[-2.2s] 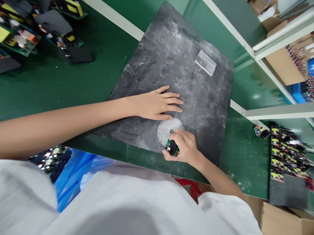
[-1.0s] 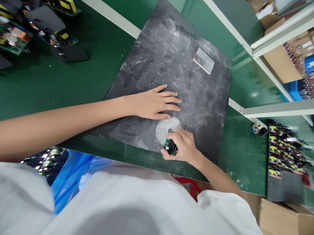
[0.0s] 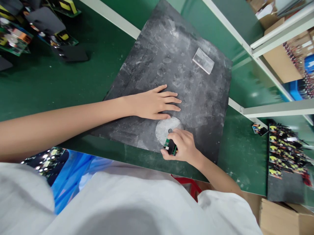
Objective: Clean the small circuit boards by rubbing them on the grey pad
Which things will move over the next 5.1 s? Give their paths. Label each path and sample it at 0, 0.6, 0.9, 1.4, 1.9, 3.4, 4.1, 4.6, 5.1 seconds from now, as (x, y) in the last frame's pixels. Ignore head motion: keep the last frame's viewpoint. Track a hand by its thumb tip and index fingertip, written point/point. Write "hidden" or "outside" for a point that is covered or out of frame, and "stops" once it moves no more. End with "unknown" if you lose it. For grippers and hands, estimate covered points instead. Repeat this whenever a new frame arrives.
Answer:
small green circuit board with black flap: (171, 147) (171, 147) (171, 147) (171, 147) (171, 146) (171, 146) (174, 140) (173, 141) (168, 149)
right hand: (162, 148)/(168, 141) (162, 147)/(169, 142) (162, 147)/(169, 142) (162, 148)/(169, 142) (162, 148)/(168, 141) (162, 148)/(169, 142) (165, 142)/(172, 139) stops

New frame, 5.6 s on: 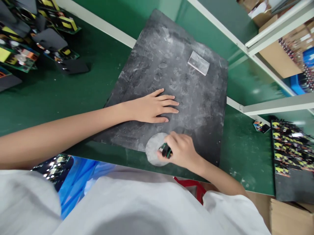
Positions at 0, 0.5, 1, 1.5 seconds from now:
small green circuit board with black flap: (166, 151) (161, 186) (158, 192) (201, 122)
round grey pad with centre hole: (160, 149) (160, 149) (166, 143) (184, 128)
right hand: (162, 143)/(170, 141) (152, 190)/(161, 172) (148, 199)/(154, 182) (192, 124)/(198, 123)

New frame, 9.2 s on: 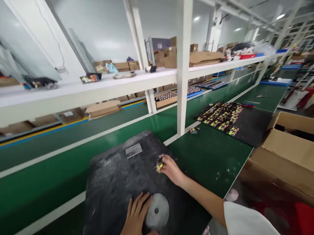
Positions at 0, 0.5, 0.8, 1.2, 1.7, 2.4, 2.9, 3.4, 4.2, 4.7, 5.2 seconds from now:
small green circuit board with black flap: (160, 165) (175, 171) (171, 183) (166, 227) (162, 228) (169, 190) (160, 211) (157, 214) (168, 223) (179, 173) (176, 198)
left hand: outside/(153, 204) outside/(158, 209) outside/(157, 212) outside/(154, 206) outside/(154, 205) outside/(156, 209) (152, 223)/(150, 208) (151, 222)/(147, 233) (153, 231)/(154, 234) outside/(156, 207) outside/(155, 206)
right hand: (158, 169)/(156, 167) (169, 164)/(166, 168) (162, 185)/(162, 180) (156, 227)/(153, 221) (153, 228)/(153, 221) (158, 180)/(153, 194) (152, 211)/(147, 203) (155, 226)/(146, 200) (156, 233)/(157, 213) (166, 168)/(168, 180) (157, 195)/(161, 196)

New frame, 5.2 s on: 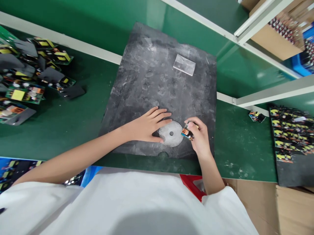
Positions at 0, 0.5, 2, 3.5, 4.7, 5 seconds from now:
small green circuit board with black flap: (188, 133) (172, 133) (169, 125) (169, 134) (168, 135) (165, 137)
left hand: (164, 142)/(173, 122) (173, 140)/(168, 137) (169, 129)/(162, 129) (165, 137)/(170, 120) (164, 142)/(171, 122) unknown
right hand: (189, 122)/(187, 124) (170, 137)/(173, 125) (164, 144)/(186, 118) (163, 135)/(169, 128) (164, 131)/(167, 128) (162, 132)/(165, 129)

